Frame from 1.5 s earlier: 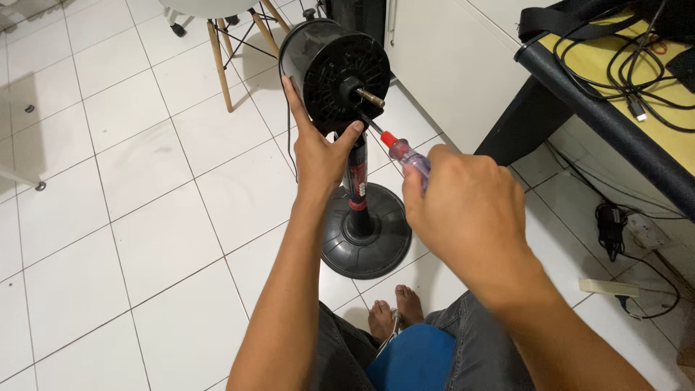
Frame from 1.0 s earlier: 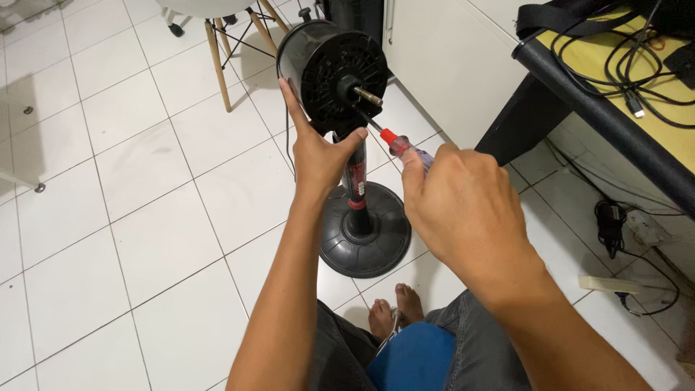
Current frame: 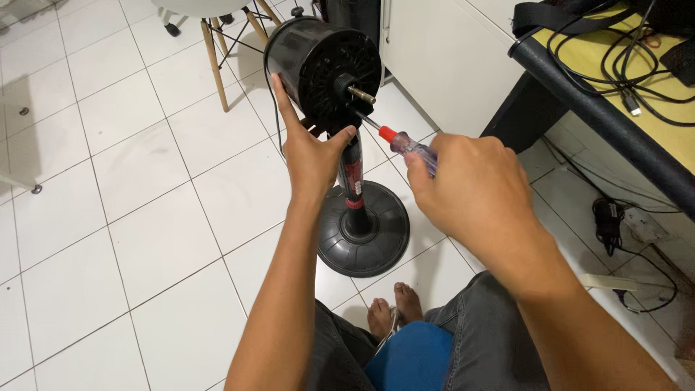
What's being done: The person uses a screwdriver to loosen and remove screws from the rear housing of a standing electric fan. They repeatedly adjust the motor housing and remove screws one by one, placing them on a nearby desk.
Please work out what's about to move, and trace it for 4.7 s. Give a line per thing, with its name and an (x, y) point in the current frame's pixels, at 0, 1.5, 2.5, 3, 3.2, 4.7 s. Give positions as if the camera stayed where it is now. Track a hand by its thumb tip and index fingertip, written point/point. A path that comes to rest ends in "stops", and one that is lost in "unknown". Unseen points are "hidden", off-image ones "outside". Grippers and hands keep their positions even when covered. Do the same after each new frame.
screwdriver with purple and red handle: (405, 147) (390, 143) (400, 141) (399, 151) stops
left hand: (355, 131)/(270, 75) (350, 126)/(271, 79) (351, 127)/(275, 82) (352, 125)/(273, 79) (351, 124)/(271, 76) (361, 116)/(375, 118)
right hand: (412, 157)/(437, 171) (406, 167)/(409, 156) (409, 160)/(421, 138) (409, 173)/(425, 152) (400, 174)/(423, 135) (384, 180)/(412, 128)

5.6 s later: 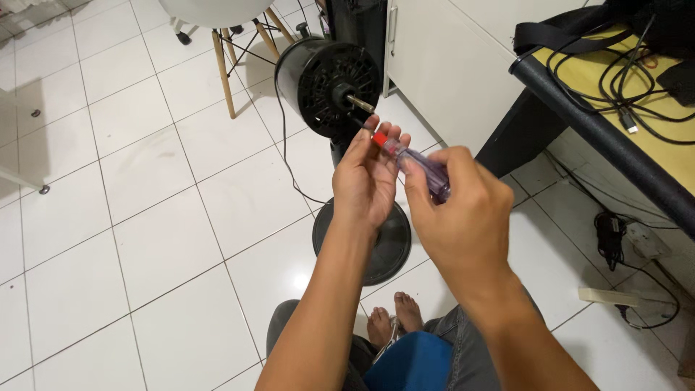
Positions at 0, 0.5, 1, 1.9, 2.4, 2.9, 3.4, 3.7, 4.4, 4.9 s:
screwdriver with purple and red handle: (402, 155) (406, 159) (409, 168) (412, 166) (416, 182) (426, 199) (415, 185) (416, 181) stops
black standing fan's motor housing: (329, 86) (331, 89) (334, 87) (335, 91) (340, 91) (353, 96) (338, 96) stops
left hand: (364, 132)/(375, 121) (351, 140)/(273, 104) (355, 138)/(278, 86) (308, 105)/(280, 33) (322, 120)/(297, 31) (330, 138)/(315, 39) (278, 127)/(259, 110) (357, 164)/(368, 155) (361, 147)/(365, 139) (360, 144)/(363, 139)
right hand: (408, 163)/(431, 162) (414, 175)/(442, 154) (419, 188)/(433, 175) (424, 186)/(438, 172) (425, 206)/(440, 190) (432, 225)/(446, 207) (419, 210)/(435, 188) (421, 203)/(435, 184) (422, 207)/(435, 189) (420, 196)/(439, 189)

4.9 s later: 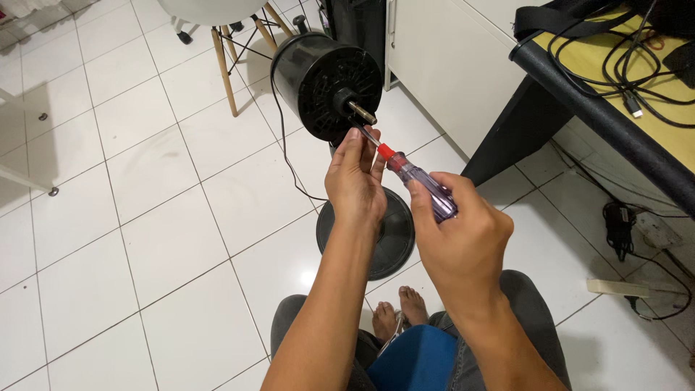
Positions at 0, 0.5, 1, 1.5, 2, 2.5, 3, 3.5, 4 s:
left hand: (354, 136)/(358, 131) (357, 136)/(354, 130) (366, 142)/(354, 132) (358, 145)/(352, 137) (357, 136)/(282, 104) (355, 132)/(282, 98) stops
right hand: (414, 187)/(433, 179) (403, 189)/(429, 166) (421, 204)/(432, 181) (418, 196)/(435, 174) (419, 190)/(429, 173) (413, 190)/(429, 171) (417, 191)/(429, 170) (418, 189)/(431, 170) (421, 186)/(431, 170)

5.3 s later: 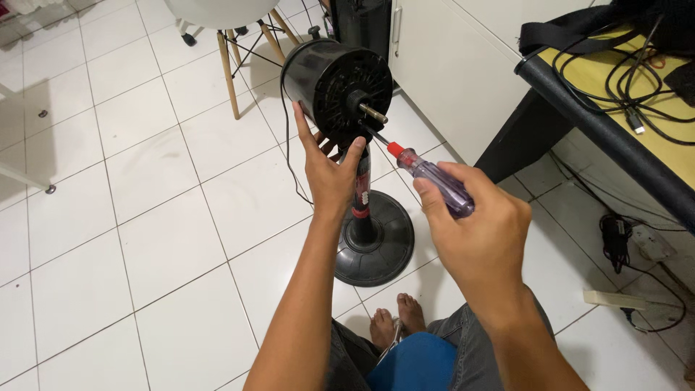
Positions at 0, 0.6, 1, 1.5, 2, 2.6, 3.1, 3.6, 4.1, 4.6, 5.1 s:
right hand: (421, 181)/(438, 166) (428, 188)/(443, 166) (427, 187)/(443, 167) (424, 194)/(439, 173) (424, 185)/(439, 179) (429, 186)/(440, 180) (432, 195)/(441, 171) (426, 189)/(438, 161) (432, 197)/(446, 172) stops

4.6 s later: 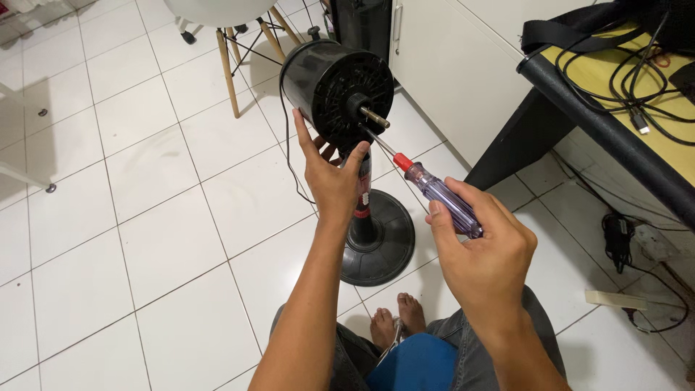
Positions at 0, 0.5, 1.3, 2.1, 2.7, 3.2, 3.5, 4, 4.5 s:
screwdriver with purple and red handle: (422, 179) (421, 180) (421, 207) (395, 148) (393, 130) stops
right hand: (436, 204)/(448, 180) (432, 202)/(445, 177) (391, 164)/(371, 131) (362, 136)/(365, 129) (363, 129)/(367, 129) (364, 124)/(370, 130) (364, 121)/(367, 127) (365, 124)/(370, 128) (365, 127)/(368, 129)

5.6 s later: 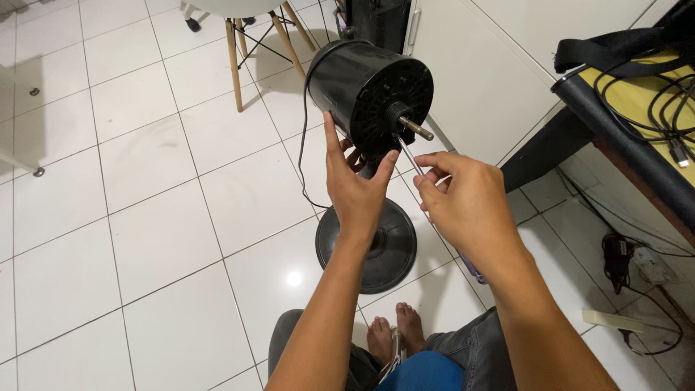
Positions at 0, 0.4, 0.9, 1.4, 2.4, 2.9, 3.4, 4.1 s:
screwdriver with purple and red handle: (440, 215) (440, 216) (455, 221) (470, 205) (473, 220) (528, 268) outside outside
small metal screw: hidden hidden hidden hidden (397, 140) (435, 163) (654, 230) hidden
left hand: (396, 153)/(324, 112) (396, 154)/(324, 112) (396, 155)/(325, 114) (398, 156)/(324, 116) (398, 155)/(324, 116) (399, 196)/(357, 166) (629, 231)/(665, 225) outside
right hand: (416, 181)/(415, 161) (417, 182)/(414, 163) (427, 174)/(418, 163) (421, 164)/(411, 163) (429, 178)/(418, 167) (481, 223)/(461, 203) outside/(678, 282) outside

